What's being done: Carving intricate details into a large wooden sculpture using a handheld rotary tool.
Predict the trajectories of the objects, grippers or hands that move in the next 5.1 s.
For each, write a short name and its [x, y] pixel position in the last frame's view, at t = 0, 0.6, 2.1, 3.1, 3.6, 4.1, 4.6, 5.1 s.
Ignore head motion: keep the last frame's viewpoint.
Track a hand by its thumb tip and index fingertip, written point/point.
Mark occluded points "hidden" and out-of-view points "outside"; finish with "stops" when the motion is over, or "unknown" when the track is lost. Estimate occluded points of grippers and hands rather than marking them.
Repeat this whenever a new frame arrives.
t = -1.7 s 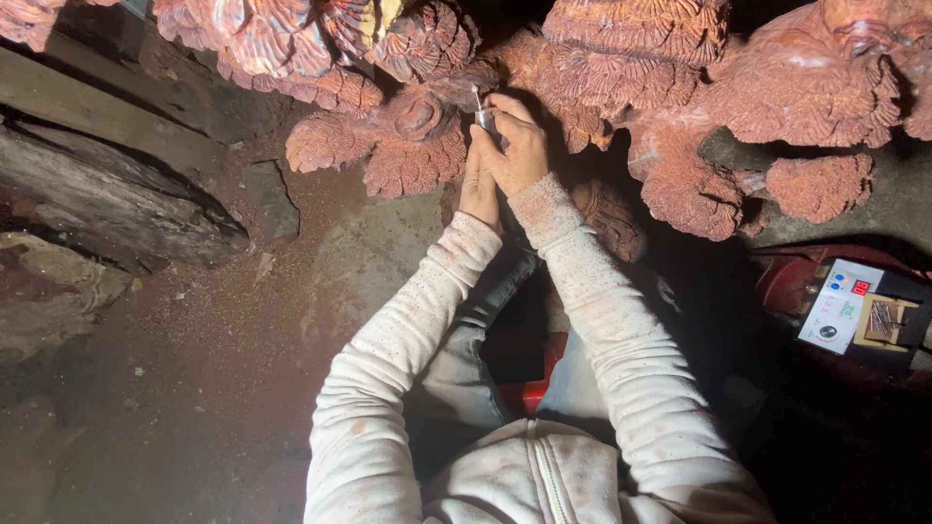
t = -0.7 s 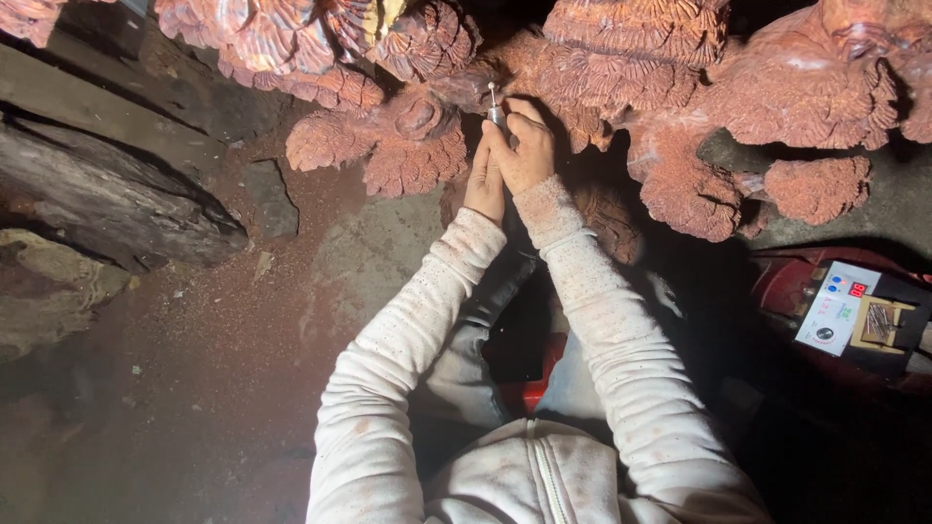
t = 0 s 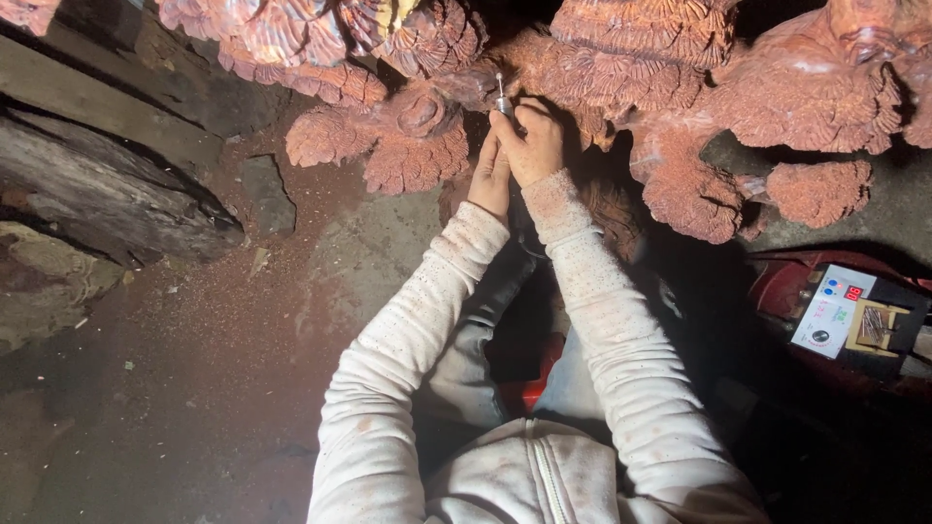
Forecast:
handheld rotary carving tool: [507, 116] [508, 113] [510, 105] [504, 102] [499, 102] [491, 106] [498, 132] [524, 181]
left hand: [508, 151]/[499, 123] [510, 148]/[502, 122] [519, 144]/[502, 118] [518, 144]/[500, 115] [513, 150]/[492, 120] [504, 151]/[480, 125] [502, 184]/[472, 146] [392, 325]/[406, 321]
right hand: [494, 117]/[503, 123] [497, 111]/[510, 130] [495, 107]/[514, 129] [497, 99]/[501, 112] [490, 107]/[492, 109] [478, 110]/[496, 133] [482, 118]/[489, 142] [515, 123]/[505, 128]

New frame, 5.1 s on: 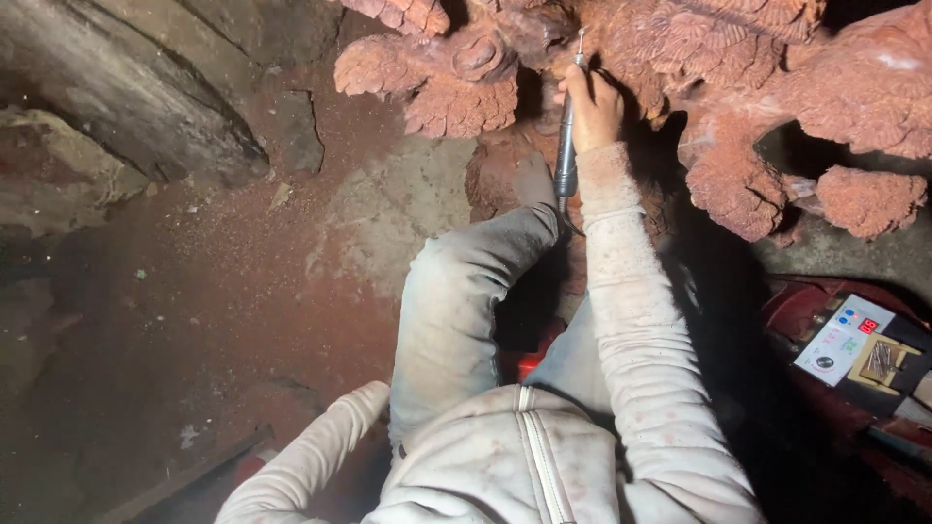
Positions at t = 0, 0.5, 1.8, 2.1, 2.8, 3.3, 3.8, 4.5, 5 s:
handheld rotary carving tool: [568, 134] [555, 127] [514, 147] [519, 145] [521, 142] [527, 126] [536, 132] [512, 161] [513, 157]
piece of green and white fruit: hidden hidden hidden hidden [38, 401] [38, 401] [112, 432] [520, 441] [505, 493]
left hand: [404, 276]/[418, 275] [427, 257]/[458, 247] [331, 319]/[308, 299] [315, 327]/[284, 306] [124, 399]/[105, 388] [177, 424]/[115, 398] [169, 439]/[131, 409] [498, 487]/[582, 382] outside/[580, 489]
right hand: [571, 69]/[559, 76] [565, 56]/[553, 76] [509, 96]/[515, 97] [511, 92]/[515, 95] [508, 92]/[513, 95] [515, 78]/[516, 80] [527, 83]/[528, 85] [500, 113]/[512, 94] [497, 113]/[502, 96]

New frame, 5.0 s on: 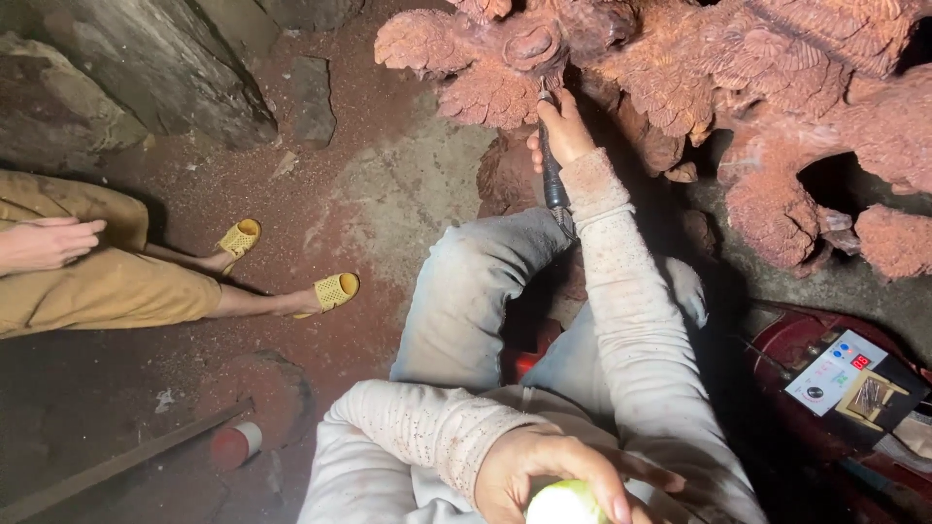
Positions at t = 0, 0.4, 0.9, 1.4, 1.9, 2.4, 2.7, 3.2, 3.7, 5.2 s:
handheld rotary carving tool: [550, 151] [547, 149] [548, 144] [551, 143] [545, 149] [550, 139] [549, 142] [551, 143] [555, 147] [581, 139]
piece of green and white fruit: [568, 507] [579, 508] [582, 507] [580, 503] [483, 319] [411, 272] [411, 267] [411, 266] [413, 261] [425, 260]
left hand: outside/[621, 506] outside/[632, 506] outside/[636, 504] outside/[630, 502] [479, 364]/[457, 289] [420, 286]/[379, 254] [412, 284]/[373, 253] [414, 280]/[373, 250] stops
right hand: [543, 103]/[549, 86] [545, 100]/[547, 87] [550, 89]/[544, 87] [556, 85]/[549, 90] [549, 95]/[550, 95] [560, 82]/[555, 85] [556, 88]/[554, 79] [560, 84]/[555, 83] [573, 87]/[561, 92] [605, 76]/[599, 57]

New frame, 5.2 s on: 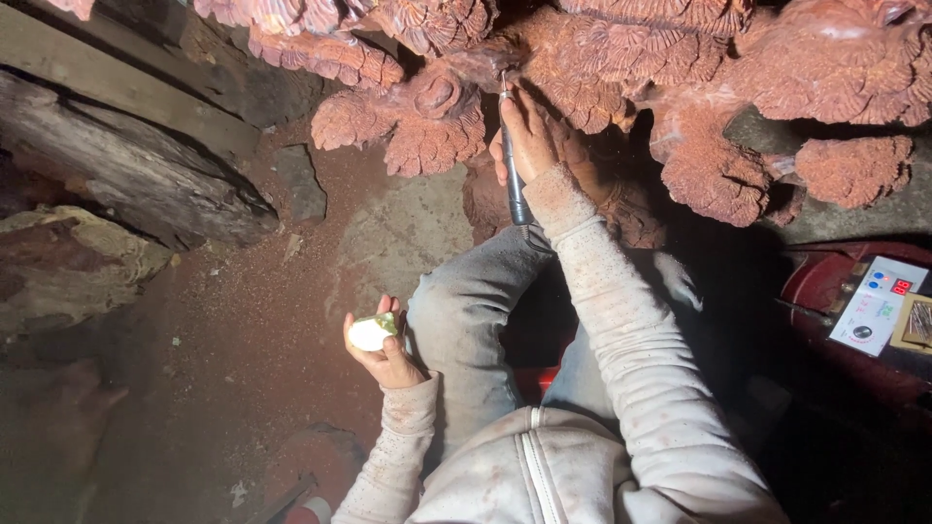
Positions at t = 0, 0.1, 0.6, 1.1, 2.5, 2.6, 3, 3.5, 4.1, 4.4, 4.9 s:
right hand: [511, 101]/[505, 82] [511, 100]/[504, 81] [523, 88]/[497, 89] [517, 91]/[490, 88] [523, 91]/[504, 91] [524, 89]/[508, 78] [528, 87]/[510, 74] [524, 89]/[504, 81] [526, 82]/[506, 81] stops

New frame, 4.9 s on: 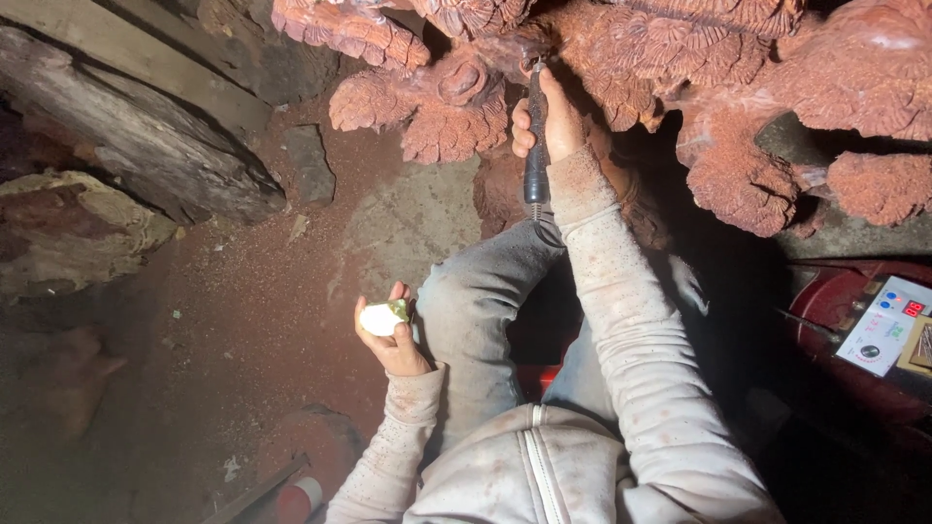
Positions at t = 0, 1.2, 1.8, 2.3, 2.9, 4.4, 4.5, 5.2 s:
right hand: [551, 70]/[523, 63] [546, 73]/[523, 74] [545, 72]/[521, 75] [546, 83]/[524, 71] [540, 87]/[521, 74] [549, 90]/[549, 63] [546, 90]/[550, 61] [538, 92]/[550, 61]

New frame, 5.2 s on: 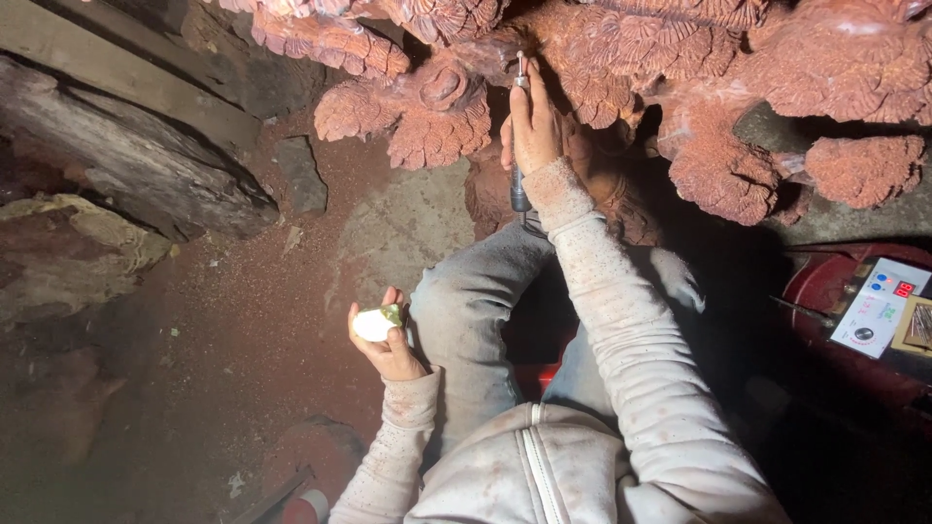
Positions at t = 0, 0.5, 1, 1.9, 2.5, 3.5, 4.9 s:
handheld rotary carving tool: [518, 151] [520, 151] [524, 147] [524, 139] [525, 136] [523, 139] [503, 172]
piece of green and white fruit: [377, 323] [379, 322] [378, 323] [417, 426] [371, 333] [370, 334] [492, 484]
left hand: [396, 327]/[357, 304] [398, 326]/[357, 303] [395, 328]/[357, 304] [411, 483]/[409, 381] [357, 342]/[352, 316] [363, 342]/[347, 319] [462, 501]/[481, 409]
right hand: [518, 89]/[528, 58] [517, 93]/[523, 64] [525, 82]/[520, 70] [529, 75]/[517, 72] [530, 73]/[519, 77] [518, 73]/[511, 74] [489, 113]/[485, 96]

